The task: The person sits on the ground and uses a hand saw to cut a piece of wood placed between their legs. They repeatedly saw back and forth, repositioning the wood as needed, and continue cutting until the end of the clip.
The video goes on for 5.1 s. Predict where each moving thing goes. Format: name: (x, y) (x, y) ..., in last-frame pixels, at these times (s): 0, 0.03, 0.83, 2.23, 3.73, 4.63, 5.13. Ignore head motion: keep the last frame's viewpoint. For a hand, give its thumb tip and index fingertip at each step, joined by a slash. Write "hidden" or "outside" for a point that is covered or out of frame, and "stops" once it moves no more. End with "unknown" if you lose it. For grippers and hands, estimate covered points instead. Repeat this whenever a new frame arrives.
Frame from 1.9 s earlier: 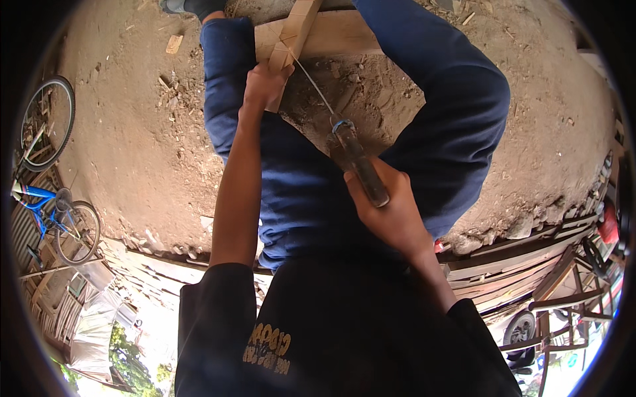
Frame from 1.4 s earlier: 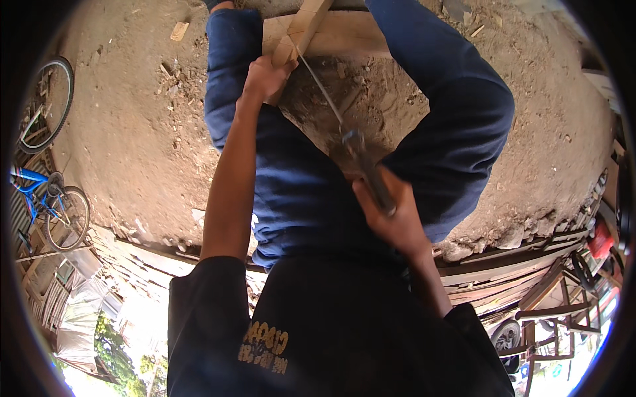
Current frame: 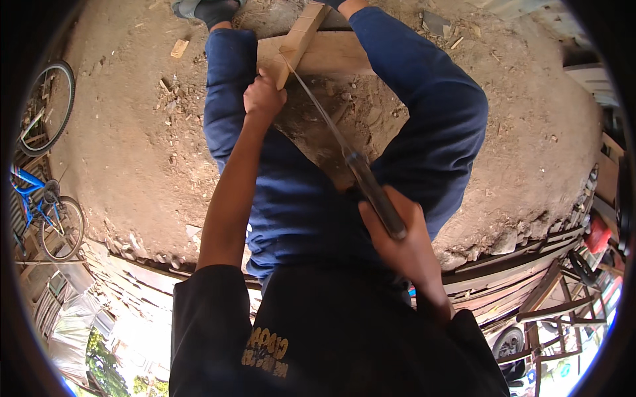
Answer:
hand saw: (340, 142) (339, 133) (349, 134) (330, 118) (341, 129) (330, 122) (317, 132)
left hand: (281, 92)/(261, 77) (284, 90)/(263, 76) (289, 78)/(270, 78) (292, 80)/(276, 76) (294, 90)/(274, 76) (281, 82)/(271, 70) (282, 81)/(269, 70)
right hand: (367, 209)/(375, 211) (364, 202)/(372, 203) (390, 202)/(399, 178) (364, 184)/(375, 141) (368, 194)/(380, 156) (363, 194)/(374, 151) (332, 201)/(345, 161)

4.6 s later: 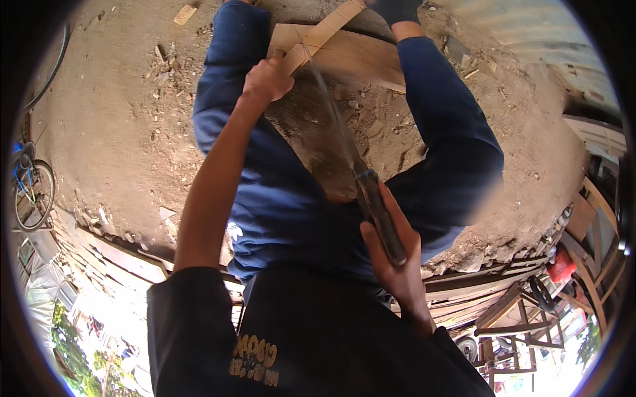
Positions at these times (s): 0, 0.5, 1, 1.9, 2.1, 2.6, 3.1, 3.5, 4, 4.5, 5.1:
hand saw: (349, 147) (328, 149) (324, 157) (337, 143) (341, 139) (365, 169) (342, 169) (343, 176) (342, 184) (330, 158) (341, 183)
left hand: (289, 77)/(280, 62) (290, 76)/(277, 61) (292, 76)/(278, 59) (302, 79)/(288, 62) (302, 80)/(286, 62) (293, 88)/(273, 64) (285, 90)/(274, 67) (280, 89)/(269, 64) (290, 95)/(276, 68) (283, 92)/(270, 67) (285, 93)/(273, 69)
right hand: (370, 228)/(387, 186) (333, 224)/(352, 186) (335, 225)/(353, 192) (343, 211)/(361, 183) (347, 212)/(366, 182) (373, 234)/(393, 202) (355, 243)/(371, 211) (353, 250)/(369, 221) (344, 260)/(367, 228) (336, 219)/(352, 191) (346, 252)/(366, 222)

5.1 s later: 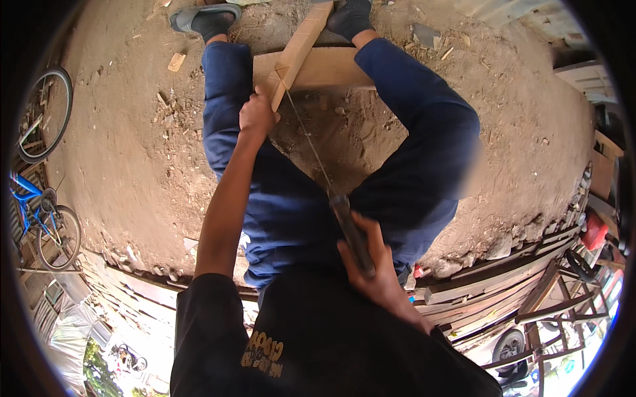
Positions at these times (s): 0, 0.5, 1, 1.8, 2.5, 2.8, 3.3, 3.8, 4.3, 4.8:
hand saw: (325, 177) (326, 182) (311, 160) (317, 167) (359, 173) (600, 136) (520, 121) (478, 119) stops
long narrow wooden beam with saw cuts: (292, 58) (287, 59) (283, 63) (305, 54) (304, 62) (307, 61) (316, 51) (335, 62) (347, 66) (387, 69)
wide flat wooden plank: (316, 67) (316, 67) (316, 67) (316, 67) (316, 67) (316, 67) (316, 67) (316, 67) (316, 67) (327, 50)
left hand: (275, 115)/(260, 96) (271, 113)/(255, 92) (267, 112)/(252, 92) (275, 104)/(264, 80) (281, 111)/(267, 95) (292, 115)/(274, 101) (299, 100)/(275, 88) (348, 96)/(328, 95) (329, 86)/(308, 71) (309, 96)/(317, 48)
right hand: (343, 243)/(357, 210) (345, 246)/(356, 212) (334, 222)/(344, 191) (336, 223)/(348, 197) (401, 250)/(420, 218) (583, 206)/(591, 189) (463, 160)/(473, 154) (387, 120)/(387, 115) (351, 125)/(359, 110) (402, 131)/(408, 121)

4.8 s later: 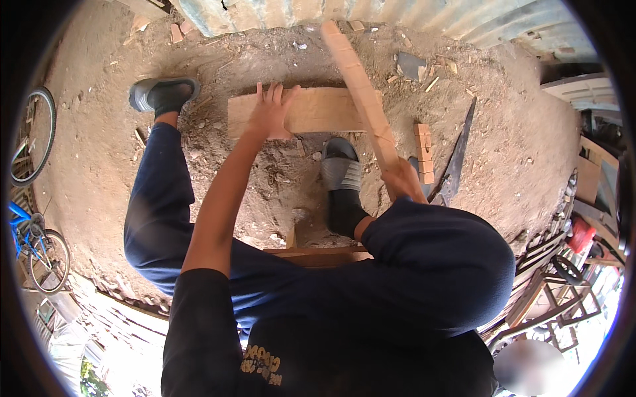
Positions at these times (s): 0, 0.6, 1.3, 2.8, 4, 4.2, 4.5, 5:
long narrow wooden beam with saw cuts: (370, 107) (425, 132) (417, 134) (408, 129) (306, 113) (312, 112) (323, 111) (326, 112)
wide flat wooden plank: (303, 109) (274, 107) (310, 95) (316, 107) (324, 111) stops
left hand: (288, 138)/(296, 86) (285, 141)/(241, 113) (331, 116)/(276, 101) (337, 131)/(284, 115) (258, 133)/(252, 104) (247, 129)/(242, 107) (255, 134)/(250, 114) (246, 130)/(234, 106)
right hand: (383, 175)/(389, 162) (334, 192)/(342, 178) (341, 199)/(347, 184) (402, 196)/(406, 181) (380, 126)/(379, 112) (381, 126)/(382, 111) (403, 116)/(396, 101) (394, 126)/(393, 103)

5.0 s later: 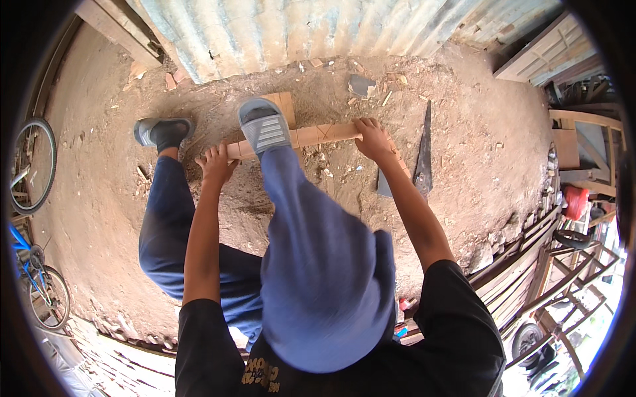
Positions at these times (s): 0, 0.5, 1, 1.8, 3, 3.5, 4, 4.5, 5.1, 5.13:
hand saw: (423, 164) (426, 165) (426, 164) (385, 150) (329, 142) (343, 166) (348, 182) (358, 201) (350, 191) (350, 192)
left hand: (235, 162)/(223, 142) (231, 159)/(222, 141) (235, 146)/(233, 133) (243, 162)/(242, 145) (242, 147)/(234, 122) (242, 137)/(239, 112) stops
right hand: (359, 139)/(354, 120) (413, 204)/(419, 192) (410, 203)/(415, 195) (393, 210)/(395, 209) (340, 184)/(347, 192) (360, 214)/(368, 220) (367, 232)/(375, 242) (379, 264)/(383, 266) (364, 245)/(369, 248) (368, 249)/(371, 252)

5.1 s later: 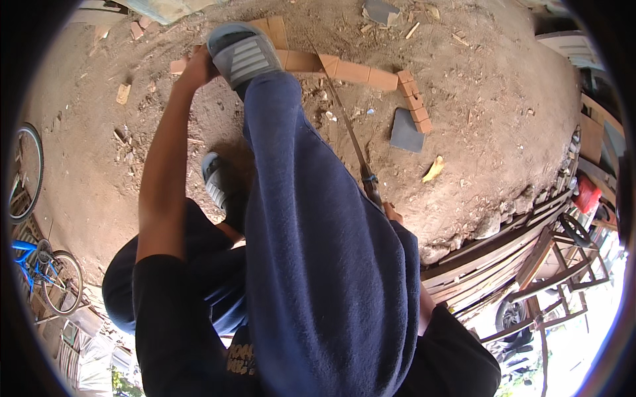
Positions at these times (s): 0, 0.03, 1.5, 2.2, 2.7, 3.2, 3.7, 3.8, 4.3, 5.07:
hand saw: (356, 147) (356, 147) (357, 102) (369, 98) (325, 82) (319, 84) (320, 88) (322, 88) (321, 89) (325, 87)
left hand: (221, 75)/(219, 46) (222, 73)/(220, 45) (242, 123)/(232, 104) (271, 128)/(255, 103) (257, 158)/(247, 143) (253, 70)/(256, 54) (293, 68)/(286, 34) (293, 65)/(287, 37) (289, 69)/(287, 32) (288, 67)/(284, 36)
right hand: (368, 211)/(373, 214) (372, 216)/(376, 218) (370, 174)/(369, 179) (376, 170)/(378, 175) (337, 147)/(341, 149) (328, 143)/(337, 148) (332, 143)/(339, 147) (333, 144)/(340, 148) stops

